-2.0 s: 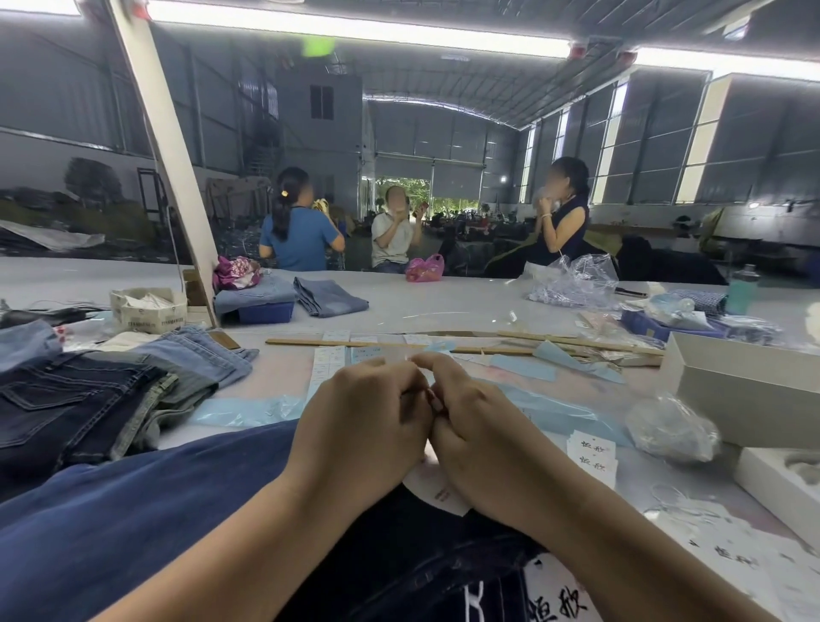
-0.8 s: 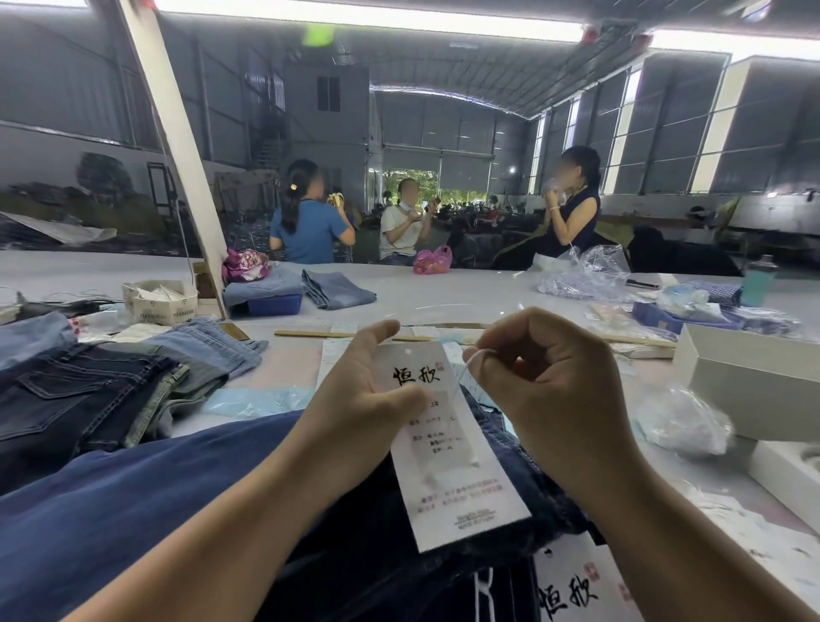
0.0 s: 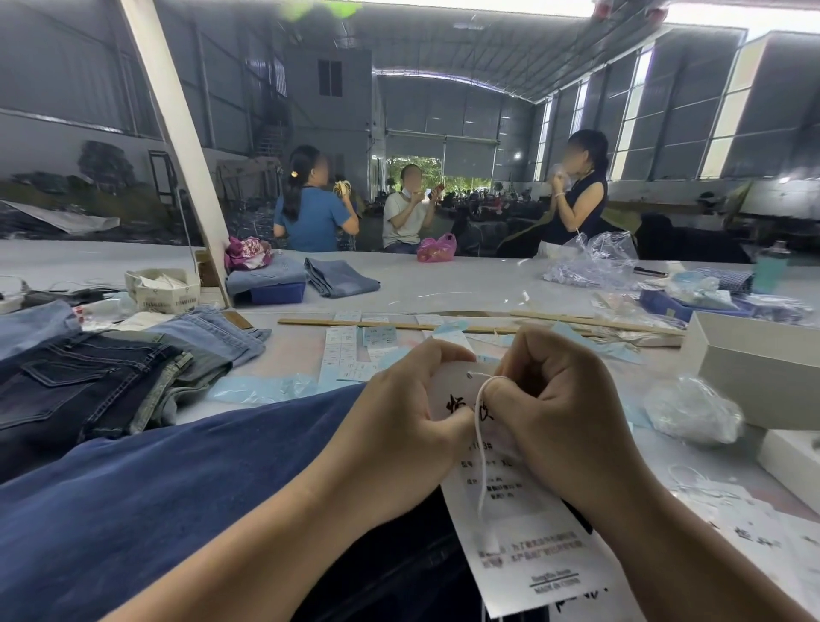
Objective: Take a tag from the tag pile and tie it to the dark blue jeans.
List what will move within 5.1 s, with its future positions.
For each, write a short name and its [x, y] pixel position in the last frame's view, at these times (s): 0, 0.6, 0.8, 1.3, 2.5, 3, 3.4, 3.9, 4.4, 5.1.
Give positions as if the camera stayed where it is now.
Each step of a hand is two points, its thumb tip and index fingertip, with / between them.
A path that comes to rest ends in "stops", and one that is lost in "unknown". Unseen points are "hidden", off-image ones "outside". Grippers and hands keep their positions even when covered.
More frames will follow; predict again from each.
white XL hang tag: [504, 487] [512, 490] [512, 491] [512, 494] [526, 516] [526, 513] [542, 519] [550, 508] [552, 531] [510, 499]
dark blue jeans: [243, 500] [243, 500] [243, 500] [243, 500] [243, 500] [243, 500] [243, 500] [243, 500] [243, 500] [205, 577]
white tag string: [480, 430] [485, 438] [484, 439] [487, 440] [478, 452] [479, 446] [499, 443] [562, 481] [615, 505] [598, 484]
left hand: [479, 404]/[489, 367] [485, 406]/[494, 372] [487, 407]/[496, 373] [488, 410]/[506, 375] [478, 389]/[491, 396] [469, 382]/[483, 402] [463, 367]/[477, 389] [477, 351]/[485, 375] [528, 359]/[531, 382] [441, 458]/[412, 420]
right hand: [485, 393]/[505, 400] [481, 388]/[507, 401] [488, 392]/[514, 404] [475, 391]/[503, 403] [467, 407]/[480, 412] [474, 402]/[474, 391] [461, 378]/[458, 388] [494, 383]/[506, 396] [571, 412]/[571, 421] [521, 378]/[497, 382]

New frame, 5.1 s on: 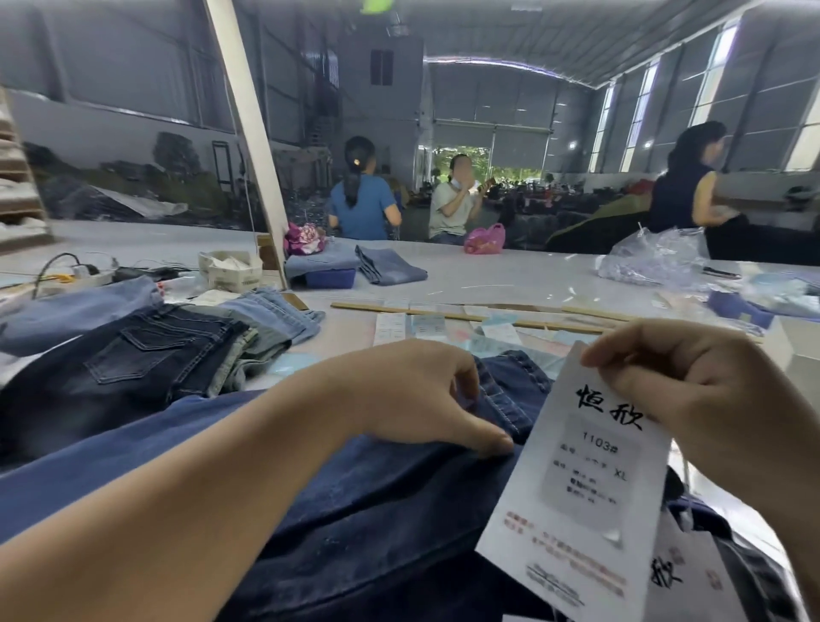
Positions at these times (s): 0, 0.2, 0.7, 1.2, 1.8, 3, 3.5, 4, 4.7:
white XL hang tag: [587, 481] [639, 505] [675, 565] [701, 568] [636, 543] [708, 517] [686, 549] [709, 569] [594, 554]
dark blue jeans: [333, 507] [356, 492] [404, 470] [431, 457] [475, 449] [454, 445] [450, 459] [445, 473] [398, 473]
white tag string: [684, 475] hidden hidden hidden hidden hidden [626, 425] [656, 440] hidden
left hand: [517, 436]/[483, 400] [533, 405]/[520, 396] [535, 402]/[560, 401] [483, 362]/[472, 381] [541, 374]/[560, 395] [631, 447]/[603, 461] unknown
right hand: [600, 366]/[580, 366] [640, 402]/[619, 394] [640, 464]/[624, 452] [639, 478]/[630, 464] [648, 461]/[650, 451] [717, 428]/[709, 411] [693, 468]/[678, 453] [702, 487]/[702, 485] [563, 447]/[589, 443]

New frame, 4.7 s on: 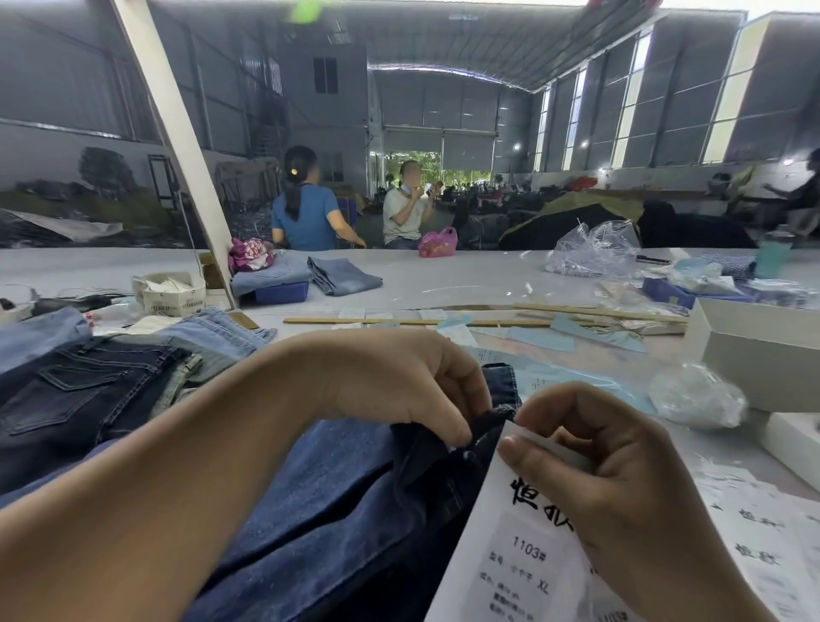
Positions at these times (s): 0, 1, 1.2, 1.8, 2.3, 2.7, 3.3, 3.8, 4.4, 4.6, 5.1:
white XL hang tag: [519, 558] [492, 578] [490, 576] [487, 571] [505, 576] [532, 588] [547, 574] [574, 586] [591, 591] [597, 600] [551, 575]
dark blue jeans: [314, 507] [287, 521] [292, 518] [290, 523] [294, 517] [303, 524] [323, 517] stops
white tag string: hidden [476, 457] [491, 459] [497, 447] [501, 445] [511, 451] [558, 467] [609, 484] [583, 460] [594, 441] [577, 432]
left hand: [467, 436]/[490, 423] [463, 435]/[493, 443] [489, 469]/[496, 454] [472, 420]/[514, 433] [496, 439]/[501, 447] [491, 416]/[492, 431] [556, 447]/[568, 461] [547, 445]/[551, 464] [569, 413]/[559, 422] [576, 410]/[581, 423] [573, 421]/[572, 423]
right hand: [489, 454]/[510, 447] [505, 479]/[492, 462] [507, 480]/[488, 464] [494, 465]/[503, 431] [503, 471]/[515, 435] [536, 500]/[539, 441] [544, 469]/[571, 402] [725, 498]/[634, 458] [616, 483]/[580, 456] [604, 450]/[580, 442] [578, 413]/[573, 417]

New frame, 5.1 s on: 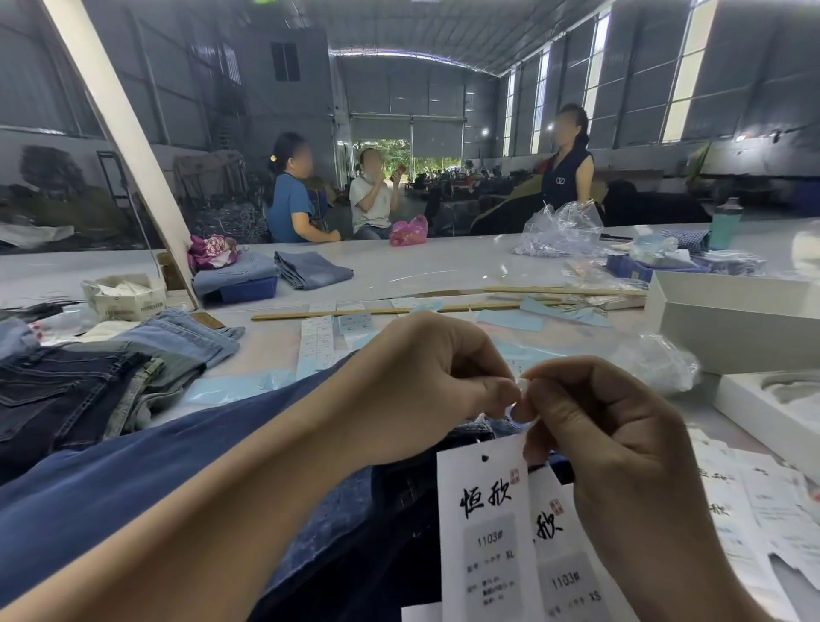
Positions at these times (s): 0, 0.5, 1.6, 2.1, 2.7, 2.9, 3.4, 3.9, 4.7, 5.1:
white XL hang tag: [489, 545] [495, 558] [511, 576] [510, 579] [511, 583] [510, 584] [500, 580] [506, 526] stops
dark blue jeans: [263, 494] [263, 494] [263, 494] [263, 494] [263, 494] [263, 494] [263, 494] [201, 504] [161, 521] [251, 480]
white tag string: [515, 404] [494, 434] [496, 450] [506, 458] [509, 458] [518, 464] [496, 452] [479, 494] stops
left hand: [519, 394]/[518, 396] [526, 399]/[510, 413] [529, 428]/[500, 437] [532, 431]/[509, 437] [518, 424]/[512, 429] [524, 439]/[519, 438] [468, 365]/[461, 356] [380, 393]/[353, 349] [372, 403]/[347, 352] [404, 363]/[384, 339]
right hand: [523, 386]/[515, 390] [519, 394]/[499, 396] [510, 423]/[494, 414] [516, 430]/[511, 451] [516, 431]/[510, 451] [517, 441]/[512, 461] [517, 429]/[507, 457] [419, 329]/[392, 337] [427, 416]/[420, 409] [406, 378]/[398, 374]

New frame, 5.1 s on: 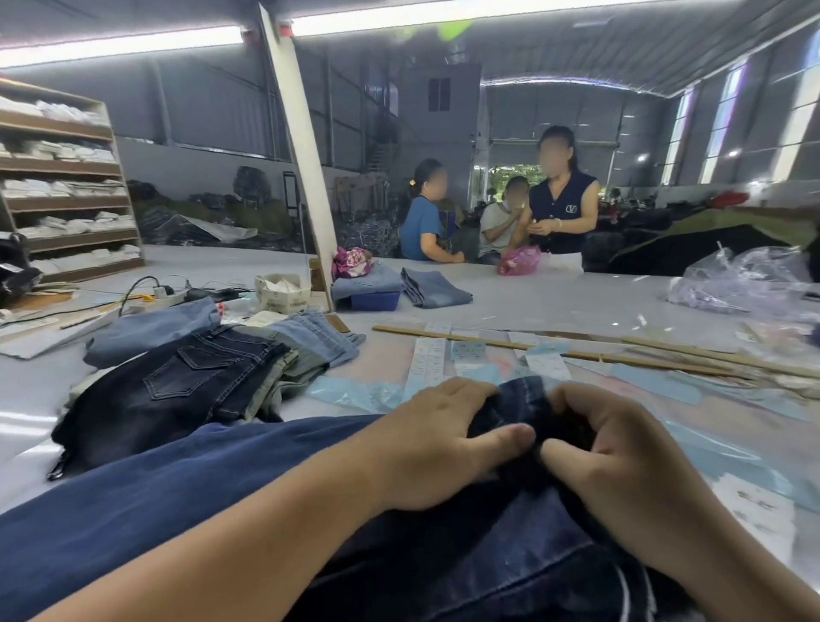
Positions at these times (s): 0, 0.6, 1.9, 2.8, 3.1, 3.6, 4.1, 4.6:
dark blue jeans: [359, 519] [408, 501] [361, 498] [373, 506] stops
white tag string: outside outside [606, 516] [655, 559] [669, 569] [697, 593] [674, 602] [682, 580]
left hand: [534, 429]/[509, 389] [483, 383]/[477, 388] [526, 444]/[571, 471] [645, 516]/[647, 526] [662, 509]/[668, 525] [677, 533]/[675, 550] [684, 530]/[643, 528] [664, 552]/[635, 571]
right hand: [534, 447]/[524, 440] [496, 380]/[500, 371] [670, 556]/[657, 547] [682, 561]/[636, 547] [659, 530]/[643, 521] [668, 517]/[667, 566] [669, 507]/[646, 545] [662, 526]/[651, 575]

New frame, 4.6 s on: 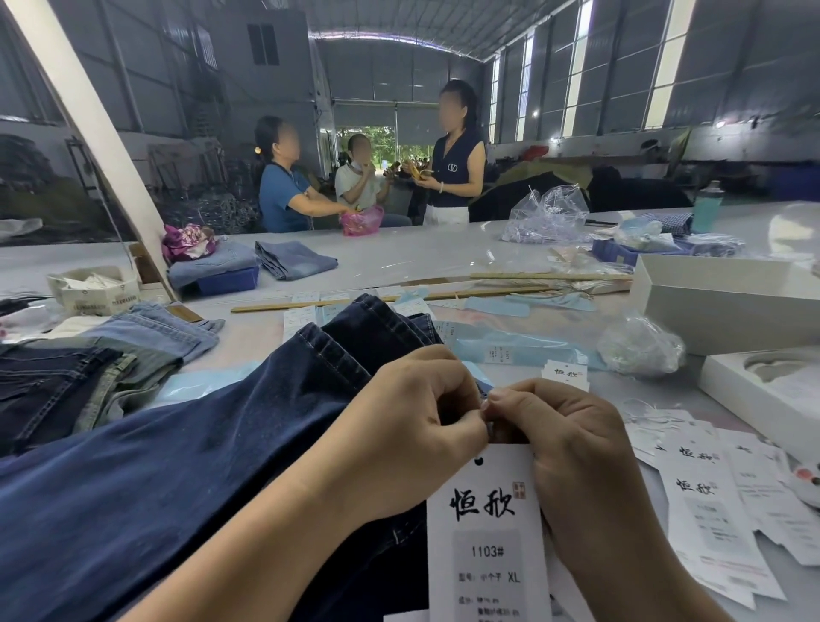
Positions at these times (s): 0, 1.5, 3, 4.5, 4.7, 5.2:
white hang tag with three black characters: hidden [526, 500] [634, 461] [712, 490] [733, 493] [762, 549]
left hand: [488, 412]/[470, 434] [473, 372]/[475, 392] [570, 454]/[557, 478] [629, 371]/[620, 393] [631, 361]/[611, 369] [717, 449]/[707, 450]
right hand: [487, 395]/[483, 433] [512, 368]/[506, 406] [629, 371]/[630, 406] [696, 377]/[690, 405] [726, 394]/[718, 418] [749, 441]/[745, 462]

